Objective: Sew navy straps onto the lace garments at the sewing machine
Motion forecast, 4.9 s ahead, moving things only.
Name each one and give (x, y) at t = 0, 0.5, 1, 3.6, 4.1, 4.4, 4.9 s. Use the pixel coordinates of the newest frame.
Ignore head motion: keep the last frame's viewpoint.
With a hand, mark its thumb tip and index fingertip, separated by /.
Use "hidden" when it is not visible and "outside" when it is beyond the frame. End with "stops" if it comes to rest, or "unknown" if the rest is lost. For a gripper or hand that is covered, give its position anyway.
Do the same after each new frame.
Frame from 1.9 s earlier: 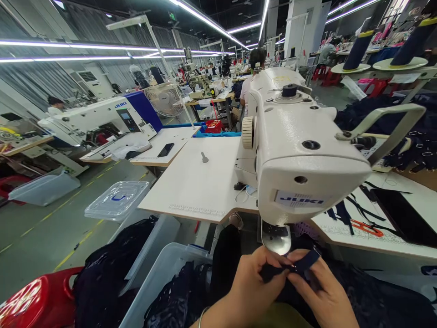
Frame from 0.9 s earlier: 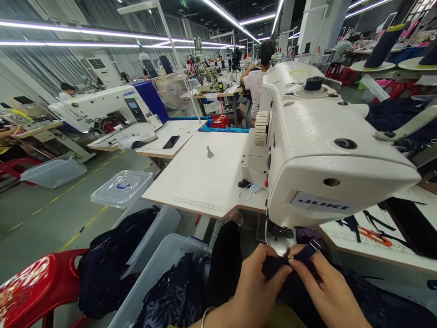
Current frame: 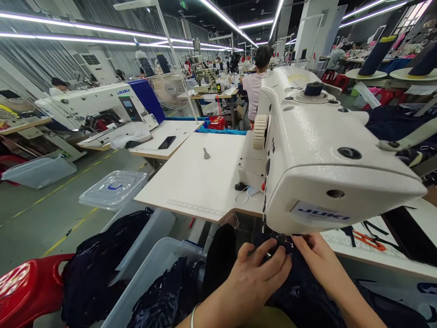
navy lace garment: (297, 287) (300, 286) (299, 284) hidden hidden (280, 270) (294, 289)
left hand: (277, 266)/(290, 260) (282, 260)/(285, 245) (282, 262)/(284, 241) unknown
right hand: (293, 233)/(289, 227) (287, 221)/(280, 221) (287, 218)/(281, 226) unknown

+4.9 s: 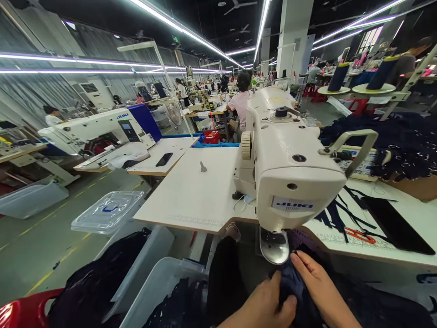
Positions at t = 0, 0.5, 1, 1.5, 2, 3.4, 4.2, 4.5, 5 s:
navy lace garment: (295, 290) (292, 290) (278, 279) (295, 280) (296, 280) (298, 276) (299, 277) (297, 272) (295, 275)
left hand: (288, 300)/(284, 283) (303, 324)/(285, 270) (267, 252)/(265, 250) (275, 260)/(284, 248) (273, 252)/(278, 240) (274, 253)/(277, 237) (288, 267)/(279, 238) (282, 263)/(279, 240) (283, 268)/(282, 245)
right hand: (290, 255)/(287, 267) (293, 264)/(287, 267) (285, 252)/(278, 251) (285, 230)/(285, 234) (285, 225)/(277, 222) (285, 226)/(278, 223) (286, 226)/(277, 223) (287, 226)/(283, 228) (287, 231)/(286, 229)

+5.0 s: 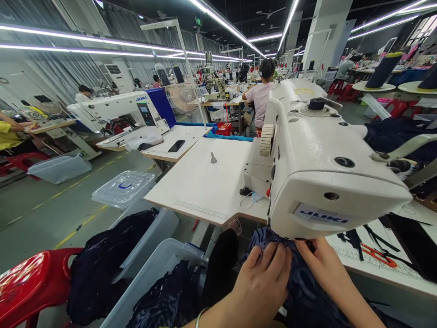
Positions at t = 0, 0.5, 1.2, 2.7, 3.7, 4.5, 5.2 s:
navy lace garment: (300, 284) (299, 287) (292, 272) (319, 288) (298, 287) (294, 287) (298, 288)
short navy strap: hidden hidden hidden (359, 235) (338, 240) (303, 244) hidden
left hand: (288, 275)/(290, 251) (287, 268)/(288, 246) (280, 262)/(284, 245) (279, 255)/(275, 254) (286, 266)/(294, 260) (282, 260)/(292, 257) (286, 269)/(294, 261)
right hand: (296, 237)/(294, 234) (295, 235)/(293, 236) (294, 234)/(293, 238) (349, 234)/(358, 245) (316, 237)/(306, 245) (296, 240)/(292, 235) (294, 239)/(292, 237)

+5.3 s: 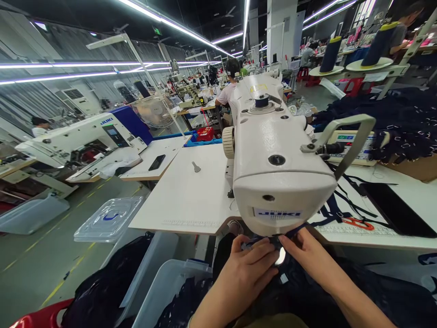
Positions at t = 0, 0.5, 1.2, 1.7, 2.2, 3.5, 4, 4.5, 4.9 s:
navy lace garment: (290, 282) (298, 277) (298, 274) (300, 274) (295, 272) (298, 272) (290, 258) (285, 271) (287, 282)
left hand: (275, 268)/(282, 256) (282, 267)/(281, 250) (286, 265)/(278, 241) (287, 265)/(277, 241) (286, 268)/(274, 242) (287, 264)/(278, 241) (280, 259)/(274, 240) (282, 259)/(282, 241) (300, 313)/(293, 317)
right hand: (280, 234)/(280, 231) (281, 221)/(275, 216) (270, 221)/(267, 217) (269, 222)/(270, 223) unknown

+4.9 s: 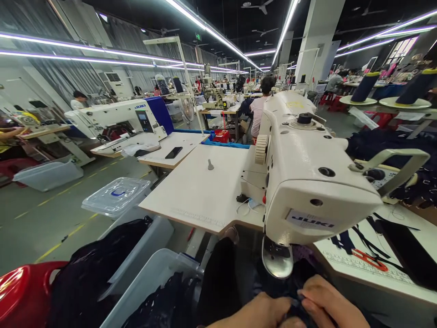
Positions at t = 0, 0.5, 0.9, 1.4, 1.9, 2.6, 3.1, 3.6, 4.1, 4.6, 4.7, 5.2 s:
navy lace garment: (290, 296) (277, 293) (293, 297) (299, 300) (298, 296) (310, 288) (310, 299) (296, 282) (295, 295) (295, 300) stops
left hand: outside (263, 268)/(268, 256) (284, 280)/(288, 261) (288, 276)/(287, 255) (286, 274)/(285, 255) outside/(290, 258) (281, 299)/(276, 266) (228, 258)/(241, 240) (270, 272)/(282, 261) (271, 270)/(282, 258) stops

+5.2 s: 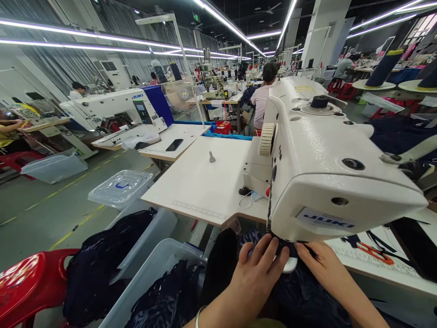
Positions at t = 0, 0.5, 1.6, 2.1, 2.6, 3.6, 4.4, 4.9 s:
navy lace garment: (297, 292) (299, 291) (280, 259) (374, 307) (375, 303) (289, 310) (291, 314) (294, 314)
left hand: (278, 264)/(286, 251) (276, 264)/(286, 252) (258, 253)/(256, 250) (229, 259)/(217, 269) (188, 230)/(179, 235) (279, 270)/(284, 270) (279, 280)/(281, 273) (286, 287)/(282, 285)
right hand: (295, 241)/(296, 255) (294, 242)/(294, 255) (298, 236)/(291, 231) outside outside (293, 279)/(286, 266) (297, 282)/(285, 268) (298, 282)/(292, 266)

